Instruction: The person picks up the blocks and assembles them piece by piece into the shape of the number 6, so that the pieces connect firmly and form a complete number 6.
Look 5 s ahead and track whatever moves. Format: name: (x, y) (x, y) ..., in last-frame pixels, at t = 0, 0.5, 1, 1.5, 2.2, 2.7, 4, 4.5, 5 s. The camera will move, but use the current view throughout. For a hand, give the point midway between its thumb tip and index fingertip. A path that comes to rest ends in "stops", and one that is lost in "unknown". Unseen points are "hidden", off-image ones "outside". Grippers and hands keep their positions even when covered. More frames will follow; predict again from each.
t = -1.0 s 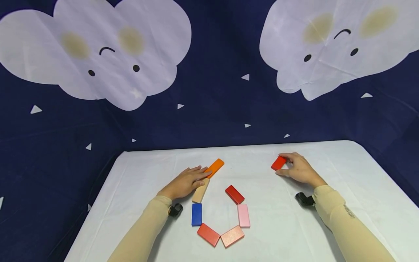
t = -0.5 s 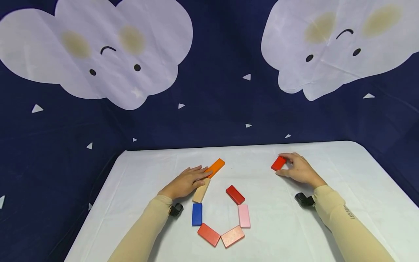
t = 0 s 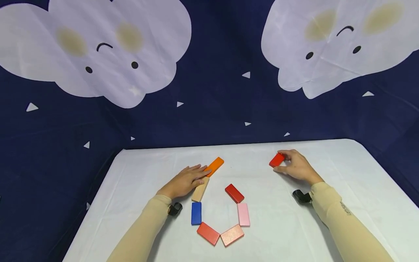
red block: (277, 160) (276, 160) (268, 161) (256, 165) (240, 172) (227, 180) (212, 194) (210, 198) (210, 198)
right hand: (277, 161) (277, 160) (268, 161) (257, 166) (240, 173) (227, 181) (213, 198) (211, 200) (212, 201)

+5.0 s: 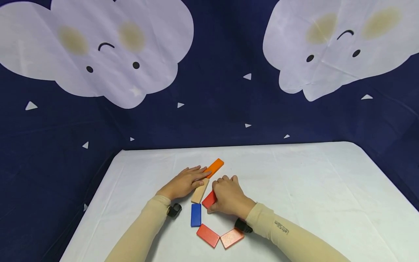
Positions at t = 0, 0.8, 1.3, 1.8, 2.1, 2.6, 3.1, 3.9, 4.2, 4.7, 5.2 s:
right hand: (212, 203) (218, 188) (231, 181) (234, 192) (234, 194) (233, 194) (231, 196) (237, 196) (242, 206) (244, 218) unknown

